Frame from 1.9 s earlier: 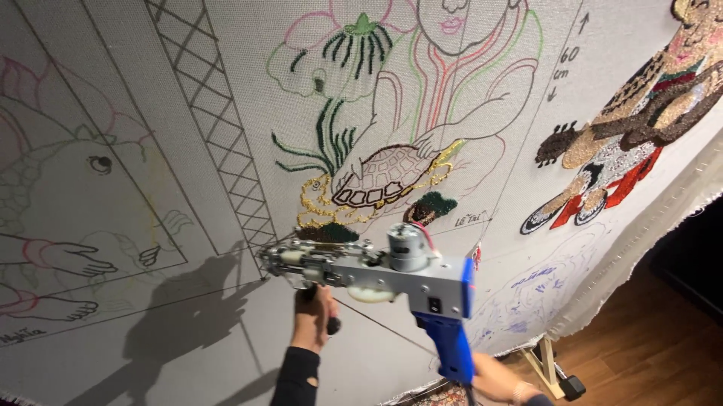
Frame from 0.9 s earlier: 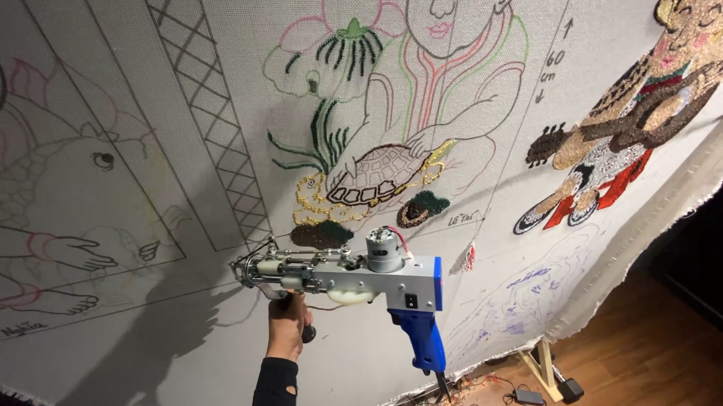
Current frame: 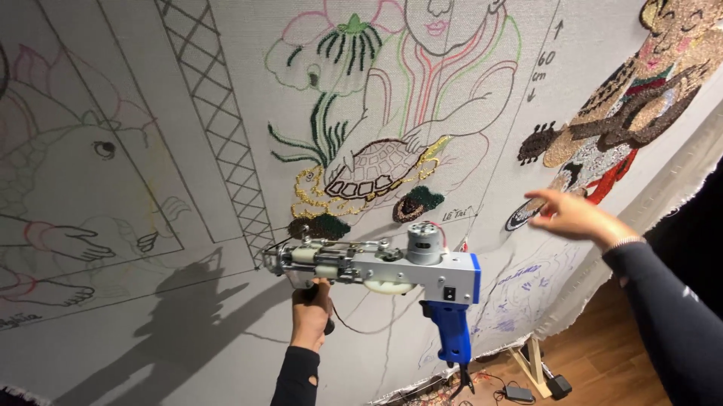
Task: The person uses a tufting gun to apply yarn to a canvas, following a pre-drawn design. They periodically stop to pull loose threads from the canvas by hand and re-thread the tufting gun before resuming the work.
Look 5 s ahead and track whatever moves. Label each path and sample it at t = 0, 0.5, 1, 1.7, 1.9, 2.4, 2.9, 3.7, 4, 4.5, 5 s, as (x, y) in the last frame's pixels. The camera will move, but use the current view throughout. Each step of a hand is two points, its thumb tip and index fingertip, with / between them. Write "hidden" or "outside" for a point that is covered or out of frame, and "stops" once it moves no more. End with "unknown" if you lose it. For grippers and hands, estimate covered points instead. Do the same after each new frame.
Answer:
silver and blue tufting gun: (395, 273) (439, 257) (482, 255) (507, 252) (508, 251) (509, 247) (508, 244) (492, 234) (477, 229) stops
dark brown yarn strand: (361, 330) (386, 340) (396, 327) (401, 317) (412, 312) (410, 308) (411, 307) (406, 302) stops
left hand: (326, 280)/(328, 292) (367, 260)/(372, 272) (400, 248)/(405, 248) (430, 242)/(426, 254) (438, 239)/(432, 241) (439, 235)/(432, 236) (439, 231)/(432, 235) (421, 221)/(410, 232) (412, 216)/(398, 227) (409, 215)/(393, 222) (408, 212)/(395, 222)
right hand: (529, 218)/(525, 196) (487, 315)/(464, 304) (510, 300)/(494, 304) (528, 301)/(511, 303) (523, 298)/(511, 299) (520, 292)/(508, 296) (520, 287)/(506, 293) (493, 272)/(482, 278) (475, 268)/(462, 272) (467, 274)/(453, 280) (468, 269)/(454, 279)

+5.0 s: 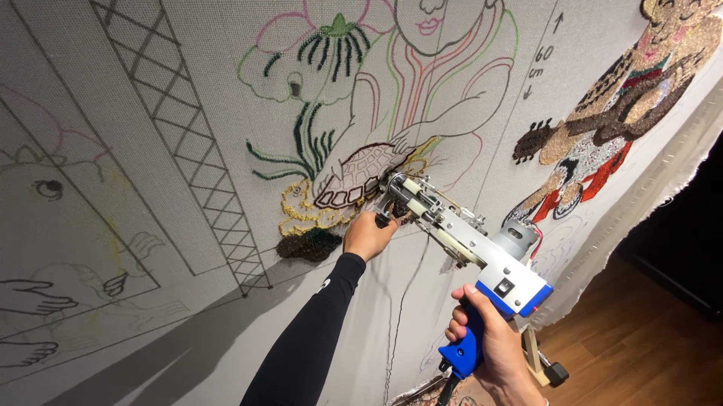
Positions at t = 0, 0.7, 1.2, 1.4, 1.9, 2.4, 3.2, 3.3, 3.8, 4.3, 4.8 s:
silver and blue tufting gun: (474, 241) (476, 241) (477, 242) (477, 242) (478, 241) (468, 239) (460, 242) (459, 243) (456, 244) stops
dark brown yarn strand: (399, 316) (415, 311) (424, 312) (413, 311) (415, 314) (406, 309) (405, 310) (406, 311) (402, 308) (403, 309) (393, 309)
left hand: (399, 222)/(386, 232) (399, 221)/(385, 230) (398, 219)/(386, 227) (399, 218)/(387, 228) (401, 218)/(388, 227) (405, 215)/(393, 222) (406, 212)/(392, 222) (406, 212)/(395, 219) (405, 211)/(391, 222) (409, 212)/(395, 226) (411, 212)/(390, 224)
right hand: (470, 287)/(455, 296) (469, 288)/(456, 297) (469, 288)/(457, 296) (469, 288)/(458, 297) (468, 288)/(459, 295) (468, 292)/(474, 301) (469, 294)/(475, 277) (473, 299)/(477, 287) (488, 311)/(490, 290) (486, 322)/(494, 268) (491, 322)/(496, 263)

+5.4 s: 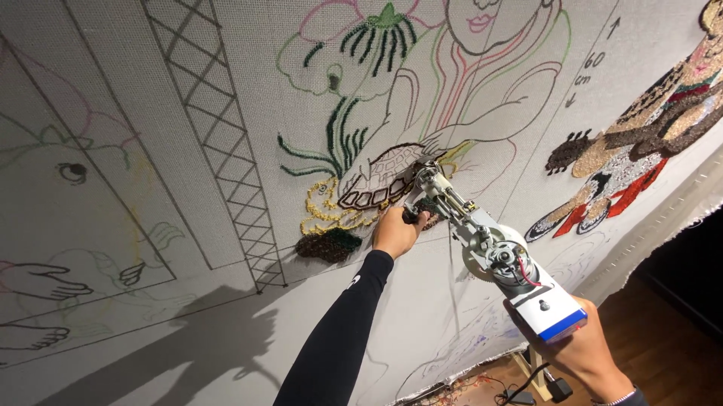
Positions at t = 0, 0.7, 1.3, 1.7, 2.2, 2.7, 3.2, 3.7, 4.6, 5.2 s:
silver and blue tufting gun: (493, 248) (484, 252) (486, 256) (491, 258) (492, 257) (498, 257) (502, 260) (501, 260) (511, 258) (520, 258)
dark brown yarn strand: (451, 304) (446, 311) (447, 309) (393, 313) (409, 315) (433, 309) (446, 310) (431, 311) stops
left hand: (429, 214)/(414, 224) (429, 211)/(412, 227) (429, 212)/(407, 223) (427, 211)/(405, 223) (420, 209)/(401, 219) (408, 213)/(401, 210) (413, 213)/(411, 219) (417, 216)/(415, 223) (429, 220)/(424, 220) (444, 208)/(431, 214)
right hand: (516, 319)/(524, 309) (523, 328)/(524, 291) (532, 334)/(535, 274) (545, 323)/(539, 266) (567, 284)/(545, 256) (570, 279)/(548, 248) (572, 274)/(552, 244) (576, 274)/(555, 245) (604, 262)/(570, 223) (612, 260)/(577, 222)

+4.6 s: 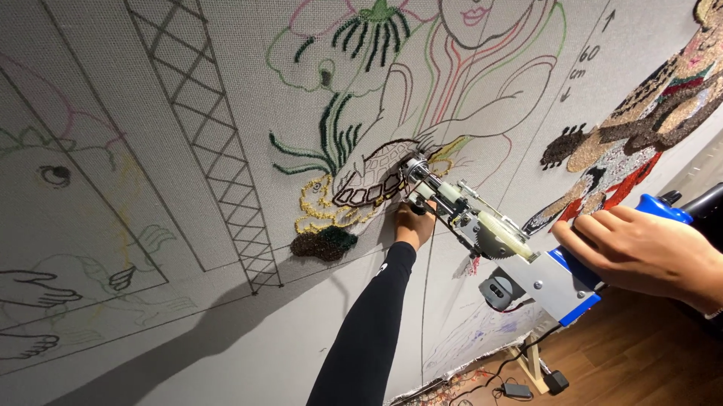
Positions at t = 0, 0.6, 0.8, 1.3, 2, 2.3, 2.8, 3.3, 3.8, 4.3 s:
silver and blue tufting gun: (504, 254) (512, 253) (507, 253) (510, 251) (513, 262) (512, 263) (500, 266) (526, 281) (549, 276) (552, 267)
dark brown yarn strand: (425, 310) (427, 310) (427, 311) (430, 312) (423, 314) (432, 314) (430, 314) (435, 323) (458, 328) (439, 324)
left hand: (423, 218)/(417, 218) (437, 205)/(424, 212) (433, 208)/(423, 212) (422, 214)/(418, 219) (421, 219)/(414, 226) (418, 218)/(408, 222) (395, 220)/(401, 223) (439, 251)/(429, 243) (471, 255)/(471, 259) (461, 262)/(450, 263)
right hand: (593, 254)/(559, 218) (600, 252)/(566, 216) (599, 251)/(562, 215) (588, 256)/(570, 226) (586, 265)/(566, 232) (583, 268)/(564, 235) (580, 273)/(555, 237) (605, 303)/(577, 263) (609, 353)/(602, 323) (576, 341)/(559, 307)

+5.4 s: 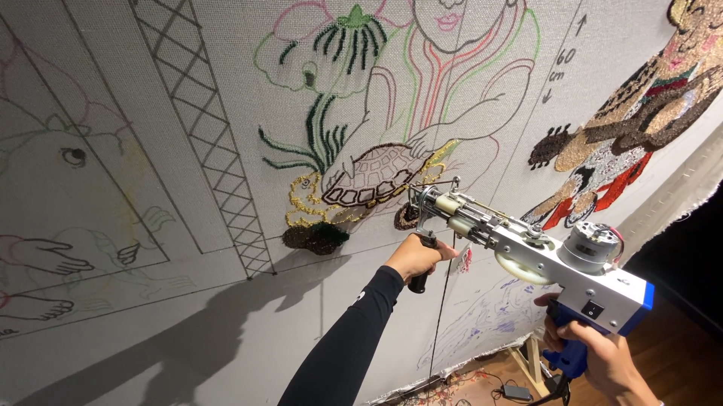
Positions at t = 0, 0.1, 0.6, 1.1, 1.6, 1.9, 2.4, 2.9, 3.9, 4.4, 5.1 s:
silver and blue tufting gun: (538, 255) (537, 255) (525, 261) (513, 272) (511, 272) (513, 271) (514, 273) (502, 262) (496, 252) stops
dark brown yarn strand: (439, 316) (439, 316) (433, 317) (429, 317) (421, 319) (426, 318) (423, 319) (424, 314) (420, 302) (424, 303) (430, 306)
left hand: (456, 253)/(450, 257) (457, 253)/(450, 256) (452, 246)/(439, 245) (443, 241)/(436, 244) (440, 241)/(435, 238) (440, 243)/(436, 240) (439, 243)/(436, 239) (435, 235)/(429, 232) (420, 222)/(420, 224) (400, 216)/(414, 216) (424, 228)/(416, 224)
right hand: (567, 327)/(546, 309) (567, 327)/(545, 307) (566, 327)/(569, 292) (583, 324)/(564, 270) (582, 312)/(559, 266) (587, 317)/(565, 270) (583, 311)/(561, 269) (571, 300)/(549, 254) (565, 269)/(543, 231) (570, 259)/(547, 228) (566, 260)/(543, 229)

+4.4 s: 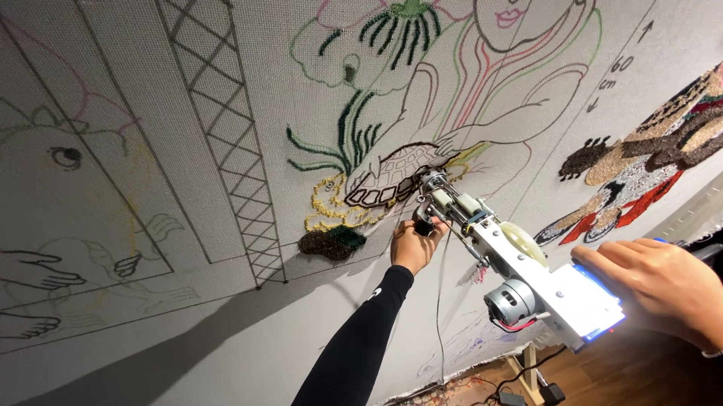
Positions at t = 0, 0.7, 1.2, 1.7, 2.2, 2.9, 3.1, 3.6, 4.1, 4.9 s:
silver and blue tufting gun: (522, 266) (522, 269) (520, 263) (524, 255) (516, 260) (519, 258) (519, 255) (515, 250) stops
dark brown yarn strand: (437, 314) (444, 317) (447, 319) (437, 318) (439, 318) (450, 318) (454, 318) (448, 317) (441, 319) (453, 319)
left hand: (414, 221)/(429, 221) (441, 235)/(432, 230) (442, 231)/(434, 232) (444, 231)/(435, 234) (444, 231)/(435, 231) (442, 229)/(434, 232) (446, 231)/(432, 238) (441, 231)/(430, 234) (442, 230)/(422, 240) (438, 233)/(422, 235)
right hand: (606, 280)/(582, 246) (602, 282)/(578, 247) (591, 306)/(564, 249) (599, 316)/(568, 252) (597, 282)/(561, 249) (590, 321)/(565, 257) (573, 319)/(569, 263) (559, 312)/(558, 286) (547, 319)/(550, 288) (527, 319)/(524, 304)

